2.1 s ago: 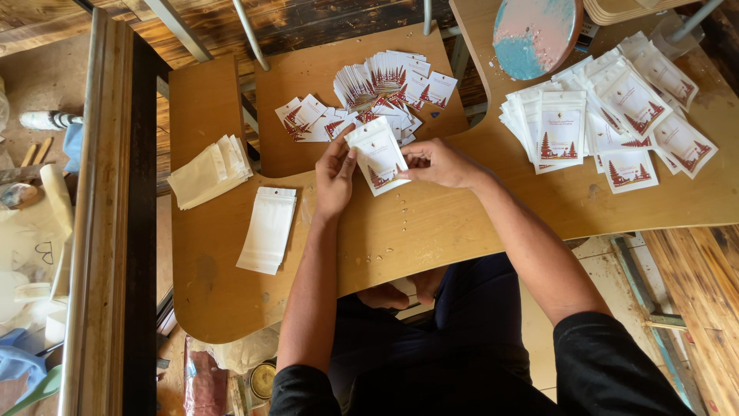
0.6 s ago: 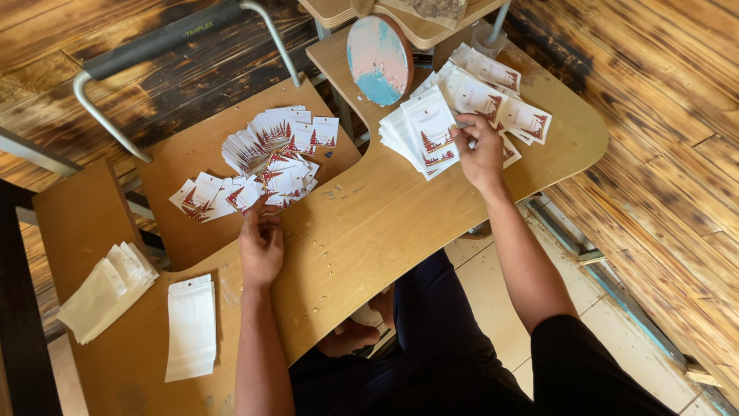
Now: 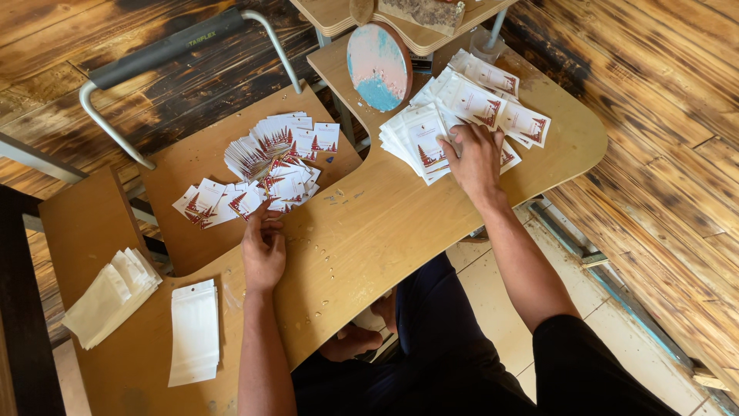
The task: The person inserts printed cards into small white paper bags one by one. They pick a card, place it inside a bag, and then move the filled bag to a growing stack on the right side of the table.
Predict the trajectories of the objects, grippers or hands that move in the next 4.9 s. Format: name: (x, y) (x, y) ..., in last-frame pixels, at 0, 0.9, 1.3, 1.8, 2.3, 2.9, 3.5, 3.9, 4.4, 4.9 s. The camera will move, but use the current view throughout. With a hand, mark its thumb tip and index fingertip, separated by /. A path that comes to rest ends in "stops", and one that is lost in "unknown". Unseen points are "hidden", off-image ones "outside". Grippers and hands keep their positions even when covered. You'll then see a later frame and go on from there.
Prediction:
white pouch with printed card inside: (426, 140) (434, 155) stops
small white zip pouch: (194, 333) (194, 333) (194, 333) (197, 311) (190, 322) (170, 332) (209, 296) (274, 230) (264, 212) (278, 217)
left hand: (275, 237)/(271, 203) (272, 232)/(274, 207) (250, 232)/(253, 213) (194, 294)/(151, 295) (202, 320)/(156, 322) (171, 332)/(154, 337) (213, 295)/(199, 289) (273, 234)/(258, 223) (265, 228)/(244, 209) (282, 241)/(269, 209)
right hand: (442, 144)/(450, 134) (312, 204)/(309, 183) (307, 211)/(309, 200) (305, 210)/(307, 202) (304, 211)/(308, 202) (304, 211)/(307, 200) (307, 211)/(307, 202) (308, 210)/(307, 203) (298, 208)/(287, 196) (295, 215)/(295, 213)

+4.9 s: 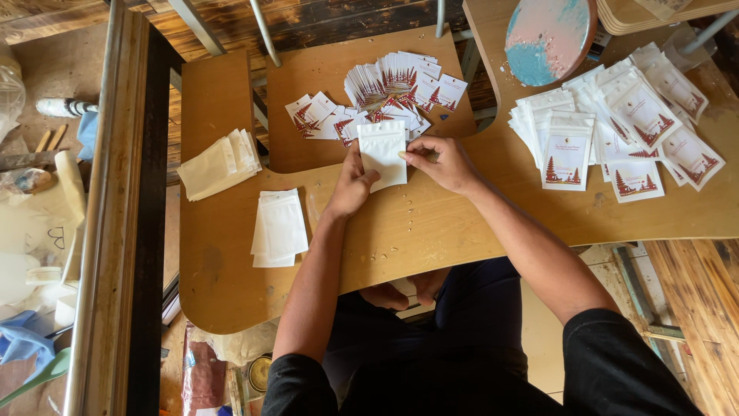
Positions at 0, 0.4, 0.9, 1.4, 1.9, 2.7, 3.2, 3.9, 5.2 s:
small white zip pouch: (383, 154) (388, 159) (393, 142) (385, 147) (387, 143) (384, 165) (383, 165) (389, 165) (349, 145)
left hand: (377, 177)/(379, 142) (379, 179)/(383, 145) (375, 162)/(369, 137) (362, 149)/(354, 134) (374, 153)/(344, 119) (409, 186)/(399, 140) (410, 184)/(397, 143) (417, 187)/(403, 141) (370, 155)/(344, 125)
right hand: (403, 157)/(404, 155) (408, 157)/(407, 147) (410, 152)/(412, 152) (410, 154)/(410, 152) (411, 152)/(411, 150) (405, 172)/(404, 169) (400, 178)/(404, 172) (411, 168)/(405, 166) (404, 135)/(402, 114)

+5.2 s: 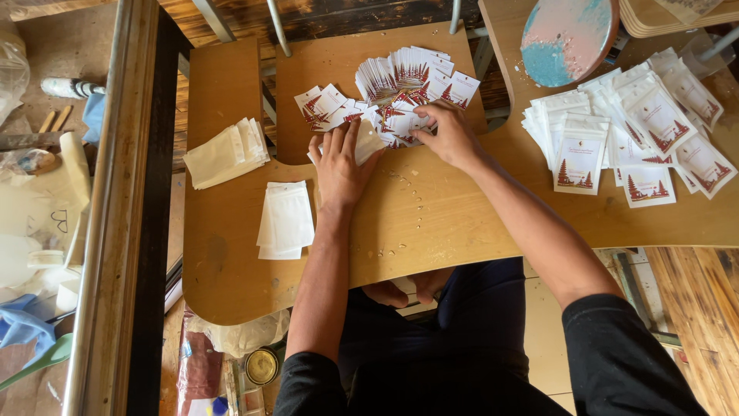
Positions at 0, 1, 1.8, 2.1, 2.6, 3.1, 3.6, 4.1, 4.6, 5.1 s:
small white zip pouch: (360, 141) (358, 139) (383, 153) (386, 157) stops
white card with red print: (411, 120) (407, 105) (431, 142) (432, 143) (431, 152) (424, 158) (420, 165) (420, 165) (417, 158) (414, 153)
left hand: (381, 152)/(357, 120) (385, 155)/(360, 117) (403, 175)/(393, 130) (404, 177)/(396, 135) (406, 178)/(396, 136) (408, 179)/(397, 135) (406, 184)/(403, 141) (405, 183)/(404, 143) (405, 178)/(401, 138) (406, 176)/(397, 135)
right hand: (416, 133)/(415, 111) (393, 129)/(414, 90) (426, 164)/(431, 115) (429, 165)/(434, 126) (427, 165)/(431, 140) (422, 168)/(425, 149) (419, 174)/(418, 154) (419, 175)/(415, 153) (419, 176)/(418, 137) (435, 146)/(437, 143)

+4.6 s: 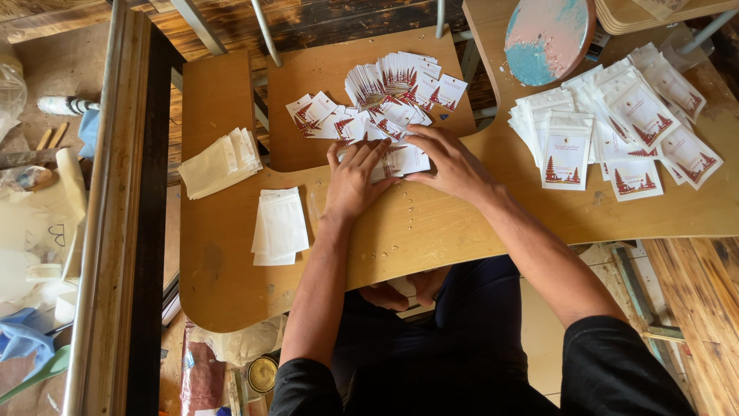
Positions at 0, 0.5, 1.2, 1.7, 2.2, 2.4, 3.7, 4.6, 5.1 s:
small white zip pouch: (374, 163) (372, 163) (384, 161) (386, 163) (390, 162) (393, 160) (408, 173) (401, 150) (403, 167)
white card with red print: (405, 159) (403, 155) (394, 159) (392, 163) (392, 163) (392, 163) (404, 174) (397, 157) (401, 177)
left hand: (395, 180)/(389, 141) (396, 177)/(384, 138) (400, 181)/(392, 139) (404, 185)/(398, 143) (405, 187)/(398, 135) (403, 182)/(393, 135) (410, 193)/(411, 151) (396, 162)/(382, 126) (394, 164)/(397, 160)
right hand: (408, 177)/(404, 139) (423, 147)/(424, 144) (416, 159)/(414, 153) (414, 163)/(412, 156) (414, 160)/(420, 166) (413, 160)/(419, 163) (411, 174)/(428, 169) (413, 162)/(417, 166) (416, 158)/(424, 172)

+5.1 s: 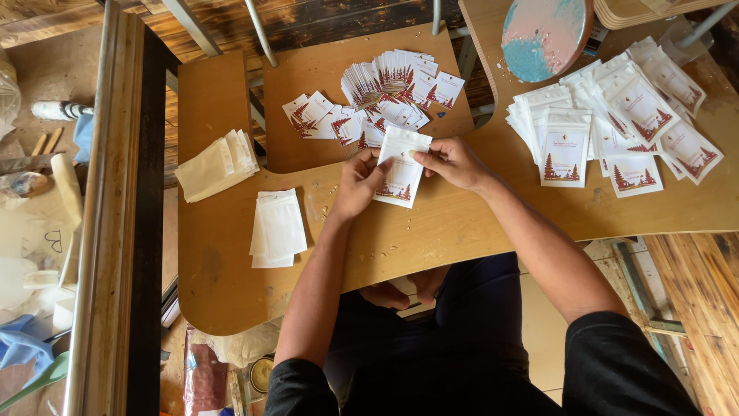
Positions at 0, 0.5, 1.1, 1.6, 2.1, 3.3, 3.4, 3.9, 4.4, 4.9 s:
small white zip pouch: (401, 166) (404, 180) (408, 194) (408, 192) (408, 187) (394, 161) (395, 160) (443, 116) (561, 115) (560, 118)
white card with red print: (398, 177) (406, 191) (409, 201) (409, 199) (410, 196) (397, 168) (397, 167) (448, 125) (562, 125) (563, 127)
left hand: (391, 163)/(394, 159) (394, 161)/(397, 157) (403, 171)/(408, 163) (402, 164)/(409, 158) (386, 159)/(394, 176) (382, 167)/(383, 136) (382, 169)/(385, 137) (371, 175)/(381, 138) (378, 175)/(390, 144) (377, 175)/(387, 145)
right hand: (414, 157)/(421, 171) (412, 163)/(417, 173) (408, 169)/(405, 169) (412, 162)/(413, 174) (417, 151)/(430, 175) (407, 175)/(409, 172) (409, 177)/(408, 172) (471, 122)/(471, 106) (592, 123)/(596, 112) (581, 122)/(601, 113)

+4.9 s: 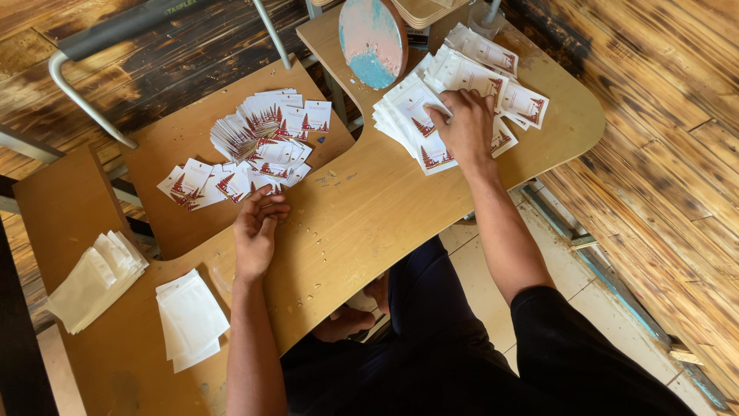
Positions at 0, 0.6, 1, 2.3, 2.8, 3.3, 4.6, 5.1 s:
small white zip pouch: (192, 315) (192, 315) (192, 315) (182, 314) (196, 318) (265, 249) (275, 206) (270, 192)
left hand: (273, 221)/(270, 189) (273, 214)/(271, 189) (271, 211)/(268, 188) (206, 310)/(160, 333) (192, 319)/(182, 332) (256, 253)/(244, 251) (259, 214)/(237, 178) (256, 220)/(227, 179)
right hand: (430, 110)/(440, 98) (371, 137)/(371, 130) (304, 194)/(302, 175) (305, 194)/(300, 177) (306, 194)/(301, 177) (309, 193)/(300, 177) (290, 198)/(275, 176) (292, 183)/(290, 176)

